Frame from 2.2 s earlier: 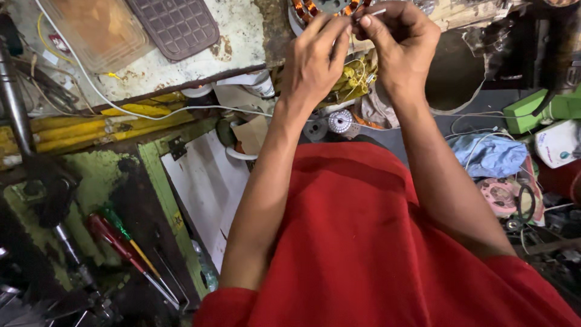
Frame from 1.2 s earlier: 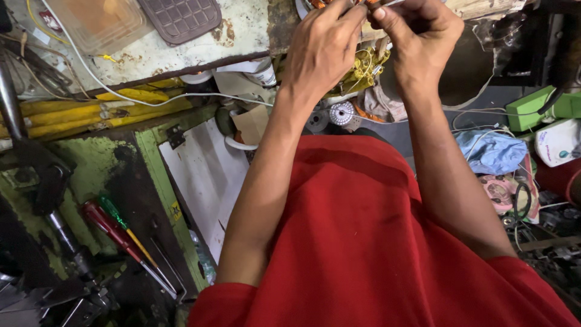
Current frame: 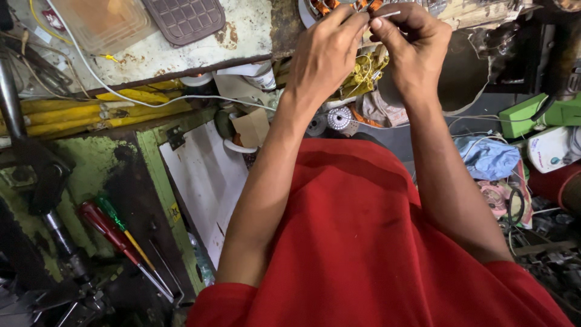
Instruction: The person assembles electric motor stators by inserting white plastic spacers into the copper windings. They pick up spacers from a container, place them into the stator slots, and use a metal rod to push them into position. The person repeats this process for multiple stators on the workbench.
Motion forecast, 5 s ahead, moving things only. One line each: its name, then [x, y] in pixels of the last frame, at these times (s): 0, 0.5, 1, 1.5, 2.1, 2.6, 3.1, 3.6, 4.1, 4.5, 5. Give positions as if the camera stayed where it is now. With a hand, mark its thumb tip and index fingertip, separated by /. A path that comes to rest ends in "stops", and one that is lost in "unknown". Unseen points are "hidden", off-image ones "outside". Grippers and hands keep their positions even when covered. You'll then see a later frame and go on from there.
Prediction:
thin white plastic spacer: [387, 15] [390, 11] [377, 16] hidden hidden [378, 18] [390, 28] [389, 32] [388, 34] [379, 41] [378, 43]
left hand: [361, 27]/[364, 15] [362, 23]/[363, 15] [360, 27]/[361, 18] [358, 32]/[363, 14] [359, 30]/[362, 15] [362, 28]/[363, 19] [344, 34]/[357, 6] [346, 23]/[348, 11] [349, 33]/[350, 14] [349, 36]/[348, 19] [348, 41]/[349, 22]
right hand: [373, 22]/[377, 17] [388, 15]/[382, 16] [387, 17]/[380, 14] [387, 17]/[378, 20] [383, 16]/[377, 23] [390, 18]/[383, 16] [389, 27]/[381, 29] [387, 33]/[380, 38] [383, 35]/[379, 39] [375, 40]/[373, 44] [372, 42]/[371, 45]

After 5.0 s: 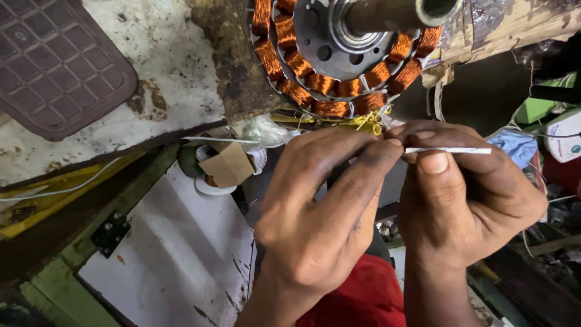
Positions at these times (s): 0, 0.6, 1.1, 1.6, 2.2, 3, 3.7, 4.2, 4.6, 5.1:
thin white plastic spacer: [448, 151] [442, 148] [447, 146] [443, 150] [439, 150] [452, 142] [458, 138] [463, 133] stops
left hand: [383, 162]/[389, 137] [383, 160]/[387, 135] [385, 159]/[385, 134] [381, 160]/[384, 133] [377, 152]/[385, 131] [367, 155]/[361, 133] [388, 161]/[383, 150] [386, 150]/[376, 142] [392, 157]/[381, 136] [379, 157]/[371, 136]
right hand: [436, 152]/[427, 146] [424, 149]/[418, 144] [435, 147]/[425, 144] [422, 151]/[419, 148] [419, 153]/[414, 145] [441, 146]/[431, 143] [434, 146]/[421, 142] [436, 144]/[420, 138] [432, 142]/[417, 133] [436, 139]/[417, 129]

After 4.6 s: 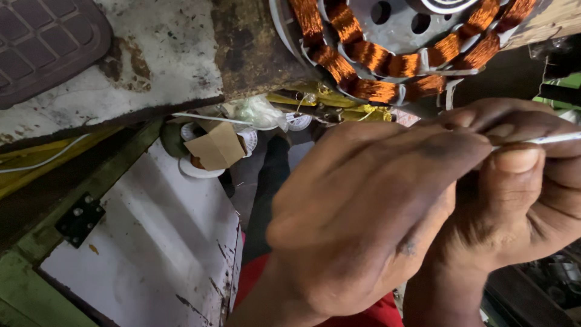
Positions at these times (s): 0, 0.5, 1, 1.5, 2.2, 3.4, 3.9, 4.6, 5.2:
thin white plastic spacer: [541, 140] [536, 139] [537, 143] [516, 151] [527, 157] [509, 161] [511, 162] [487, 155] [506, 158]
left hand: [467, 165]/[466, 136] [446, 163]/[450, 135] [446, 160]/[450, 139] [445, 151]/[444, 112] [455, 165]/[446, 141] [432, 140]/[421, 125] [440, 158]/[434, 127] [410, 134]/[412, 109] [409, 129]/[401, 102]
right hand: [495, 149]/[471, 136] [499, 147]/[471, 131] [503, 148]/[472, 131] [510, 146]/[477, 125] [521, 153]/[485, 127] [504, 157]/[474, 126] [495, 146]/[482, 133] [476, 146]/[481, 133] [487, 136]/[485, 120]

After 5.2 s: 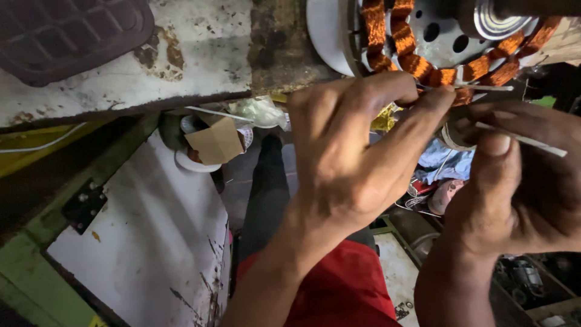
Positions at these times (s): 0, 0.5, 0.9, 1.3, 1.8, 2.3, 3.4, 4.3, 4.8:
thin white plastic spacer: [521, 139] [524, 135] [520, 131] [513, 122] [503, 126] hidden hidden hidden hidden
left hand: [437, 113]/[436, 88] [438, 108]/[445, 94] [445, 120]/[445, 102] [446, 114]/[447, 98] [443, 116]/[441, 101] [542, 169]/[528, 149] [287, 145]/[276, 117] [376, 290]/[371, 276] outside/[470, 321]
right hand: [506, 120]/[502, 107] [507, 120]/[498, 102] [507, 119]/[495, 98] [490, 123]/[484, 103] [480, 119]/[480, 97] [456, 124]/[469, 104] [478, 148]/[499, 141] outside outside

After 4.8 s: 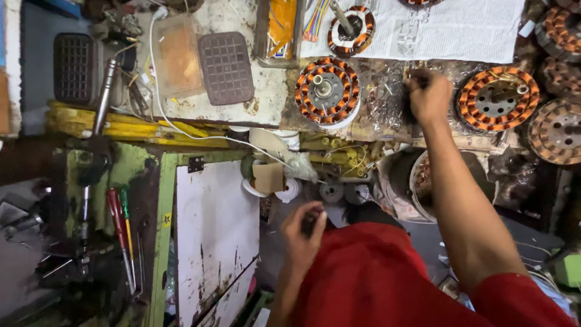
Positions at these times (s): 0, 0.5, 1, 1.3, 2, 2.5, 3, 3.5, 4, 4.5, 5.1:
thin white plastic spacer: hidden [410, 146] [421, 138] [421, 144] [381, 139] [361, 132] [361, 129] [358, 128] stops
left hand: [322, 213]/[318, 204] [351, 109]/[341, 94] [347, 120]/[335, 102] [351, 134]/[333, 107] [345, 133]/[346, 124] stops
right hand: [410, 80]/[414, 74] [419, 147]/[419, 143] [421, 142]/[424, 134] [421, 149]/[424, 139] [384, 142]/[385, 133] [361, 135]/[361, 131] [364, 131]/[364, 128] [358, 131]/[361, 126] stops

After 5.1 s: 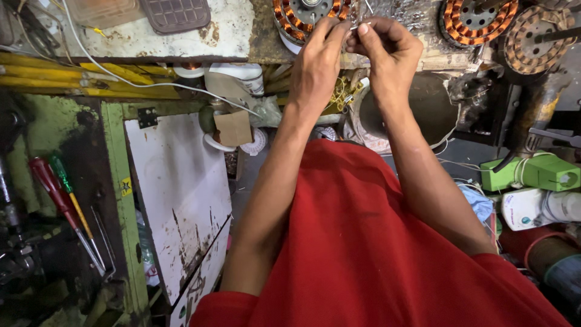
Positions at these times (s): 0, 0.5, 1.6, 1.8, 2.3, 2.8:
thin white plastic spacer: [360, 26] [360, 27] [358, 27] [356, 27] [350, 30] [347, 31]
right hand: [365, 28]/[362, 26] [366, 29]/[362, 26] [361, 29]/[361, 25] [359, 30]/[359, 24] [353, 33]/[353, 29] [350, 34]/[350, 30]

